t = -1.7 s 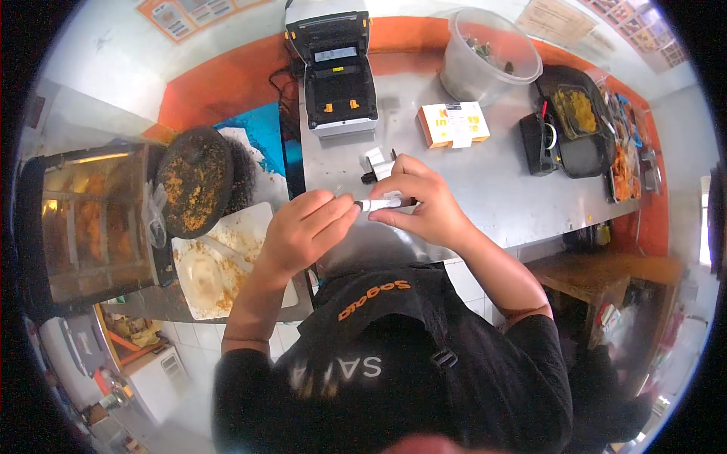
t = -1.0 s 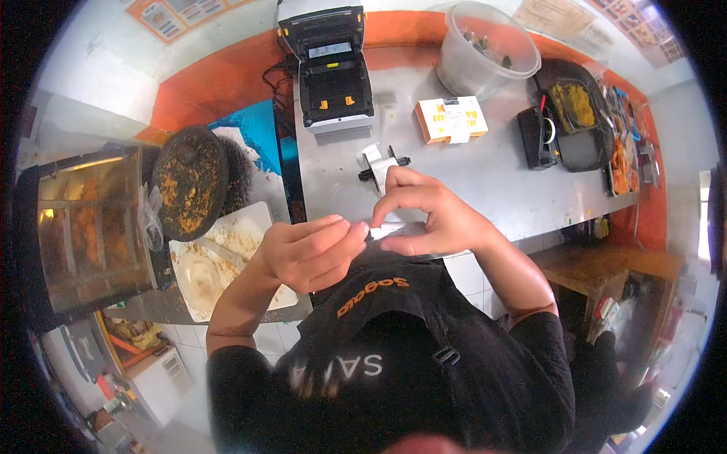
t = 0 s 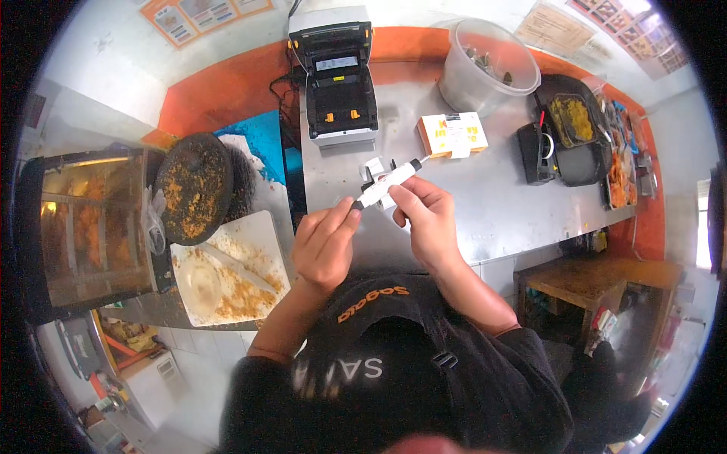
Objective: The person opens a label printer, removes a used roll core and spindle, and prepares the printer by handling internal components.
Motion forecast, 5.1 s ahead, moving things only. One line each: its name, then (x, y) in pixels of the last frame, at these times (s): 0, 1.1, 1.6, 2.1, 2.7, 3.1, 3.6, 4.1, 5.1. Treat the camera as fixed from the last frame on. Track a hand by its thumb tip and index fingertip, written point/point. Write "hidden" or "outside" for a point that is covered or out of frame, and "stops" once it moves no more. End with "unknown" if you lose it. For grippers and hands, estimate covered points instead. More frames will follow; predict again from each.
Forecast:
black rubber platen roller: (386, 185) (388, 199) (369, 192) (394, 213) (388, 231) (371, 200) (373, 197) (353, 183) (356, 174)
strip of white label paper: (386, 185) (389, 189) (394, 199) (417, 181) (414, 201) (396, 219) (397, 186) (366, 192) (374, 180)
left hand: (350, 215)/(353, 210) (351, 214)/(352, 205) (333, 206)/(339, 207) (357, 219)/(359, 223) (347, 227)/(350, 232) (338, 205)/(341, 211) (342, 204)/(344, 211) (327, 193)/(329, 194) (328, 189)/(333, 190)
right hand: (389, 187)/(384, 191) (403, 175)/(395, 171) (424, 208)/(418, 196) (430, 168)/(425, 159) (439, 178)/(430, 172) (447, 227)/(433, 229) (430, 191)/(411, 182) (417, 245)/(401, 247) (371, 187)/(380, 178)

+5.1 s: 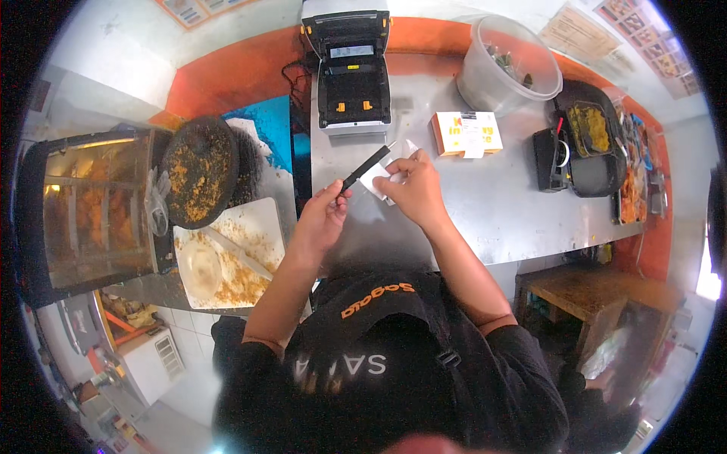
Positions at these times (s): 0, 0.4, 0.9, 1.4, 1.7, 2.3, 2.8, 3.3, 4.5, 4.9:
black rubber platen roller: (365, 168) (361, 161) (410, 218) (399, 207) (361, 184) (358, 140) (367, 150) (372, 156) (369, 169) (371, 166)
strip of white label paper: (383, 176) (395, 148) (444, 186) (435, 146) (433, 197) (426, 204) stops
small white roller bearing: hidden hidden hidden hidden hidden hidden (406, 147) (411, 149) (415, 163) (420, 161)
left hand: (335, 182)/(339, 182) (334, 186)/(333, 182) (369, 231)/(370, 229) (366, 225)/(364, 220) (336, 201)/(334, 195) (334, 150)/(333, 146) (339, 158)/(337, 154) (343, 165)/(341, 159) (343, 177)/(333, 154) (342, 178)/(336, 168)
right hand: (379, 183)/(389, 174) (389, 171)/(411, 151) (426, 198)/(399, 186) (418, 169)/(418, 163) (431, 216)/(435, 213) (404, 151)/(396, 139) (410, 150)/(401, 137) (418, 153)/(408, 142) (419, 167)/(414, 155) (424, 167)/(419, 155)

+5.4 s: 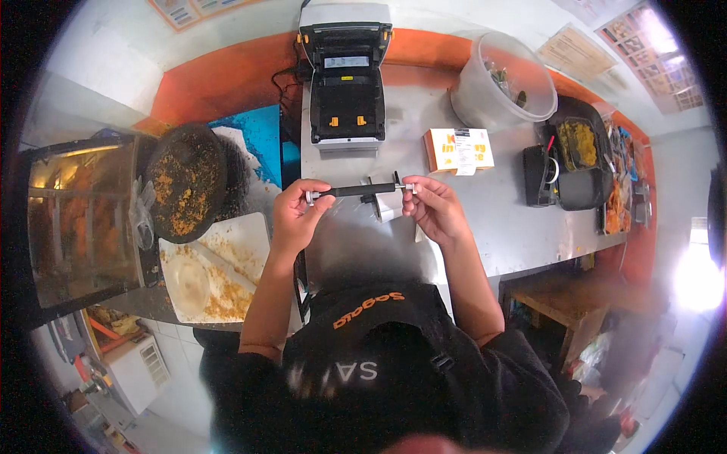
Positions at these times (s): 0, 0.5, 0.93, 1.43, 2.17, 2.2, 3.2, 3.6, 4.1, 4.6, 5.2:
black rubber platen roller: (362, 190) (361, 192) (358, 194) (353, 195) (355, 147) (355, 145) (355, 137) stops
small white roller bearing: (409, 187) (409, 188) (395, 193) (388, 188) (388, 140) stops
left hand: (329, 199)/(325, 189) (328, 200)/(325, 190) (326, 201)/(322, 191) (320, 202)/(317, 194) (329, 153)/(327, 148) (330, 151)/(328, 145) (333, 141)/(331, 137) (332, 144)/(328, 136) (328, 143)/(328, 134) (324, 144)/(322, 137) (319, 144)/(317, 135)
right hand: (419, 186)/(405, 179) (419, 186)/(405, 179) (403, 196)/(392, 185) (393, 195)/(386, 187) (390, 141)/(383, 142) (391, 139)/(383, 141) (385, 138)/(385, 133) (384, 139)/(384, 136) (383, 139)/(386, 134) (385, 139)/(387, 136) (391, 137)/(388, 133)

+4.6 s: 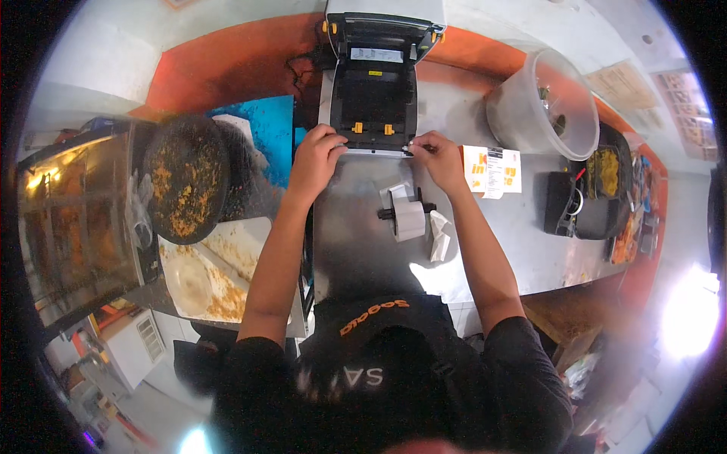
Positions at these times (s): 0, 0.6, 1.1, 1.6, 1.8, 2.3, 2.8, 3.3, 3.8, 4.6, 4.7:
black rubber platen roller: (375, 145) (374, 145) (373, 145) (375, 147) (377, 153) (377, 160) (374, 148) stops
left hand: (343, 151)/(342, 141) (338, 149)/(336, 139) (341, 151)/(341, 139) (340, 153)/(331, 133) (340, 158)/(332, 140) (340, 164)/(340, 157) (337, 151)/(335, 143) (337, 150)/(335, 140) (331, 144)/(334, 137) (365, 149)/(365, 143) (366, 147)/(366, 144)
right hand: (412, 149)/(414, 146) (419, 148)/(416, 143) (410, 150)/(408, 145) (414, 154)/(412, 148) (416, 162)/(416, 154) (415, 166)/(414, 163) (409, 153)/(410, 149) stops

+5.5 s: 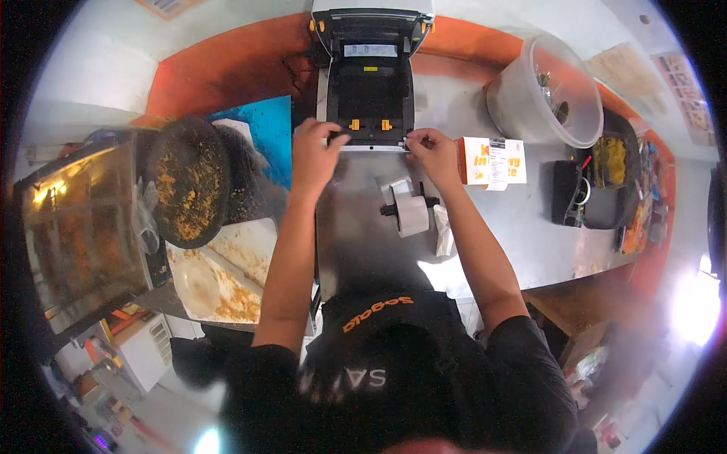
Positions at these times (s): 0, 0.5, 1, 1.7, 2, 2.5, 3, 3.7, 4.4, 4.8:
white label roll: (411, 215) (411, 215) (411, 215) (411, 215) (410, 214) (411, 206) (414, 210) (414, 234) (405, 241) (394, 247)
black roll spindle: (409, 207) (409, 207) (409, 207) (409, 207) (408, 206) (409, 200) (414, 200) (417, 229) (416, 238) (416, 241)
black spindle guide flange: (424, 197) (424, 197) (424, 197) (424, 197) (422, 198) (424, 190) (436, 188) (437, 214) (430, 224) (425, 233)
left hand: (341, 141)/(335, 132) (332, 139)/(329, 135) (336, 136)/(329, 129) (337, 134)/(328, 129) (379, 204)/(374, 196) (387, 207)/(385, 192) (378, 199)/(376, 179) (386, 230)/(379, 200) (387, 229)/(383, 192) (371, 230)/(371, 193)
right hand: (407, 142)/(408, 138) (406, 141)/(407, 137) (404, 135)/(413, 132) (405, 133)/(414, 134) (434, 188)/(438, 182) (422, 206)/(427, 188) (451, 199)/(460, 167) (423, 231)/(454, 190) (420, 247)/(433, 203) (419, 246)/(425, 210)

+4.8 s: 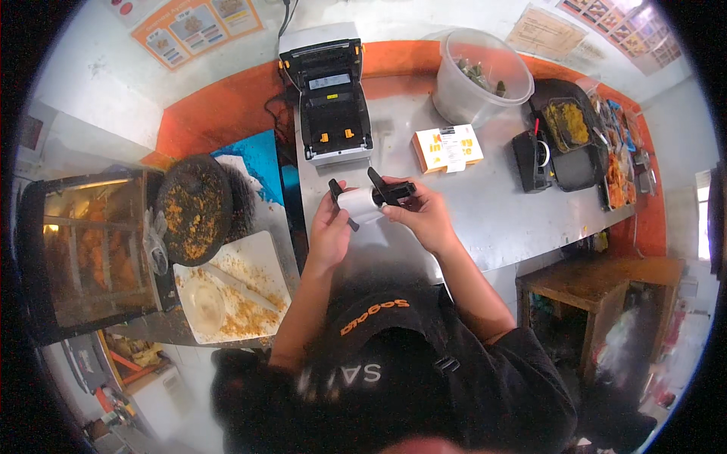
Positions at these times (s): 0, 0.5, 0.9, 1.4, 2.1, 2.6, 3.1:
white label roll: (359, 205) (359, 212) (358, 214) (340, 216) (360, 214) (369, 217) (373, 216)
black roll spindle: (376, 197) (372, 202) (371, 204) (353, 204) (372, 203) (371, 209) (354, 218)
black spindle guide flange: (381, 187) (374, 194) (380, 193) (413, 181) hidden hidden hidden
left hand: (346, 210)/(343, 183) (349, 208)/(347, 191) (348, 209)/(344, 202) (330, 208)/(328, 203) (334, 205)/(341, 202) (336, 205)/(343, 204) (357, 213)/(350, 205)
right hand: (385, 210)/(385, 181) (384, 201)/(384, 189) (381, 217)/(383, 175) (410, 198)/(411, 174) (376, 219)/(393, 172) (384, 217)/(387, 183) (382, 221)/(381, 203)

